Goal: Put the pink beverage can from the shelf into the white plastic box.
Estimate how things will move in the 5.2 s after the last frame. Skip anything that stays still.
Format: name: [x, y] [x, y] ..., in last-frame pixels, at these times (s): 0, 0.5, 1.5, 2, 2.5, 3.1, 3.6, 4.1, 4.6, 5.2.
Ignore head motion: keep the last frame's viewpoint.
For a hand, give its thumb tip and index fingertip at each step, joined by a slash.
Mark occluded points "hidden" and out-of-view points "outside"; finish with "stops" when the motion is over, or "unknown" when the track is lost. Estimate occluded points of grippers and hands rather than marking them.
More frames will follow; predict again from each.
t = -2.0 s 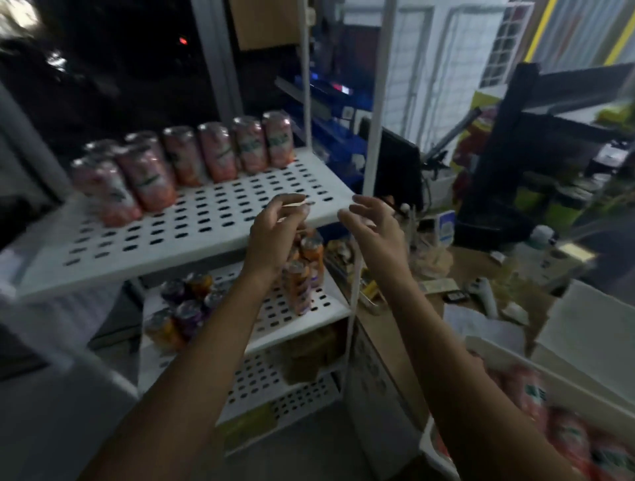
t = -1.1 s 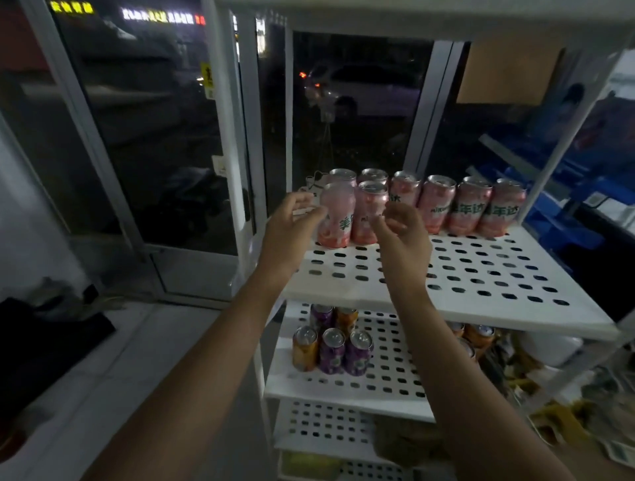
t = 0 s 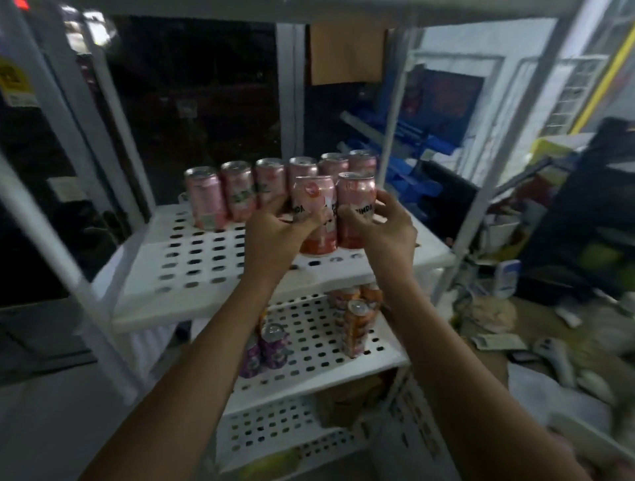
pink beverage can: [315, 213] [541, 256] outside [612, 469] [613, 467] [619, 461] stops
pink beverage can: [355, 208] [598, 271] outside outside outside outside stops
pink beverage can: [205, 197] [205, 197] [205, 197] [205, 197] [205, 197] [205, 197] [205, 197] [205, 197] [202, 191] [245, 158]
pink beverage can: [239, 189] [239, 189] [239, 189] [239, 189] [239, 189] [239, 189] [239, 189] [239, 189] [235, 188] [295, 155]
left hand: [329, 209]/[314, 195] [565, 250]/[534, 242] outside outside/[595, 448] outside/[587, 428] [464, 291]/[473, 304] [287, 241]/[294, 243] [181, 197]/[191, 200] [222, 193]/[190, 164] [268, 147]/[237, 128]
right hand: [341, 204]/[363, 191] [595, 258]/[604, 255] outside outside outside [600, 329]/[572, 323] [388, 250]/[379, 242] [250, 191]/[245, 189] [218, 170]/[231, 138] [275, 137]/[311, 118]

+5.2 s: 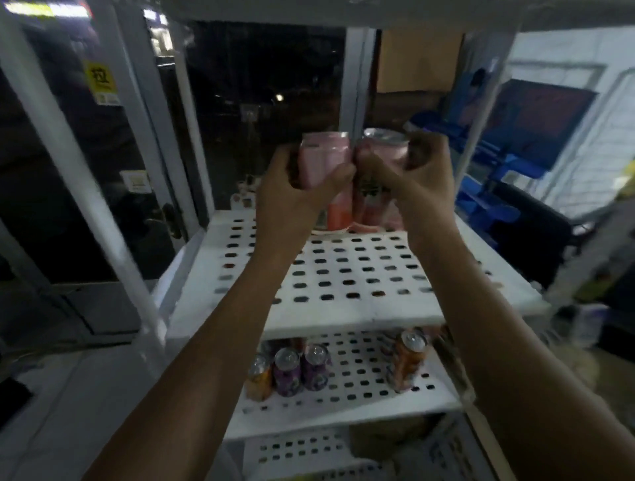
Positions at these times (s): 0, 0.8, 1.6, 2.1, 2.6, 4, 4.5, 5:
pink beverage can: [326, 181] outside outside outside outside hidden hidden hidden
pink beverage can: [380, 178] outside outside outside stops
left hand: [351, 168]/[315, 143] outside outside outside outside [331, 259]/[334, 245] [339, 184]/[313, 162] [351, 206]/[329, 183]
right hand: [360, 157]/[400, 136] outside outside outside outside [440, 267]/[437, 249] [366, 189]/[377, 171] [357, 204]/[373, 167]

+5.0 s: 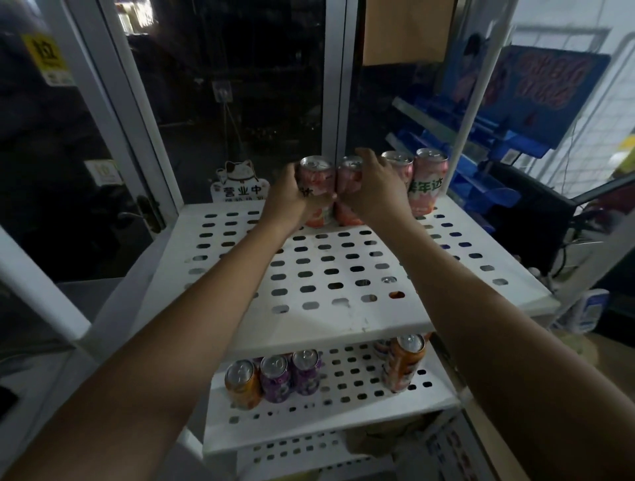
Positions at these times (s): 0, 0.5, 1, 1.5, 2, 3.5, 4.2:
pink beverage can: [316, 188] [454, 268] outside outside outside outside outside
pink beverage can: [349, 188] [526, 261] outside outside outside outside outside
left hand: [335, 196]/[310, 170] [465, 256]/[453, 224] outside outside outside outside outside
right hand: [342, 194]/[360, 150] [527, 261]/[555, 217] outside outside outside outside outside

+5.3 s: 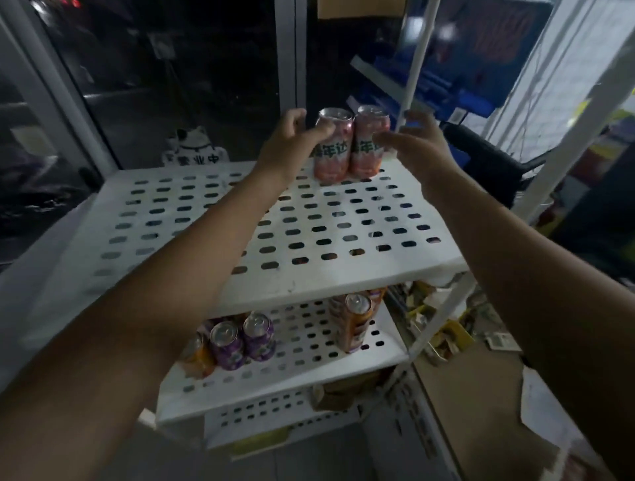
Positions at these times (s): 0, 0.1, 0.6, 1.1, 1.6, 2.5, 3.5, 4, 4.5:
pink beverage can: [333, 145] [333, 144] [332, 143] [525, 279] outside outside outside outside outside
pink beverage can: [369, 141] [369, 141] [372, 140] [622, 310] outside outside outside outside outside
left hand: [336, 121]/[312, 114] [332, 126]/[308, 117] [347, 152]/[331, 135] [572, 297]/[538, 253] outside outside outside outside outside
right hand: [373, 141]/[396, 120] [367, 142]/[390, 120] [354, 143]/[374, 127] [590, 294]/[614, 268] outside outside outside outside outside

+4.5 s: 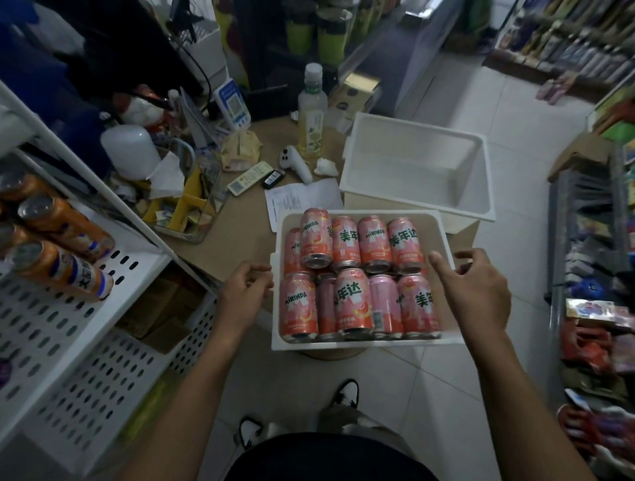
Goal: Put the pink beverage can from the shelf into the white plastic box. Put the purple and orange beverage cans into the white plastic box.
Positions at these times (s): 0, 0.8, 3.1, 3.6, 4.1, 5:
white plastic box: [417, 169] [414, 169] [367, 257] [373, 231] [378, 206] [397, 172]
left hand: [267, 271]/[272, 268] [313, 190]/[311, 191] [288, 342]/[284, 320] unknown
right hand: [435, 248]/[459, 253] [487, 198]/[507, 212] [470, 344]/[474, 341] unknown

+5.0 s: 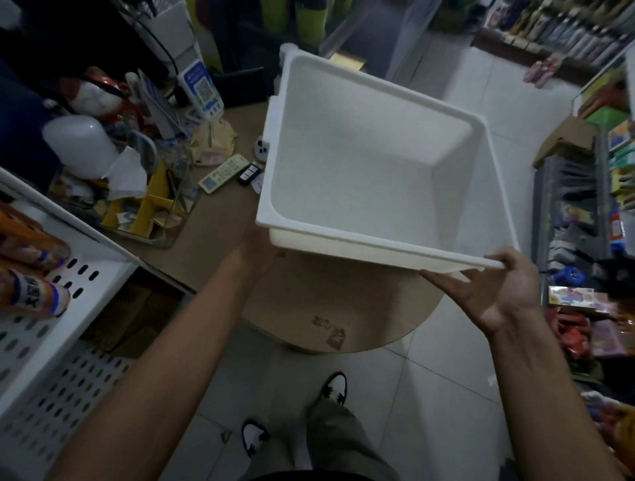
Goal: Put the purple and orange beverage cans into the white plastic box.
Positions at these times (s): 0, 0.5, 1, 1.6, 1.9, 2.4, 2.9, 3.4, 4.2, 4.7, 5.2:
white plastic box: [382, 174] [340, 245] [301, 311] [299, 306] [255, 287] stops
purple beverage can: hidden hidden hidden hidden hidden outside outside outside outside [132, 293] [255, 282]
purple beverage can: hidden hidden hidden hidden hidden outside outside outside outside [210, 287] [291, 287]

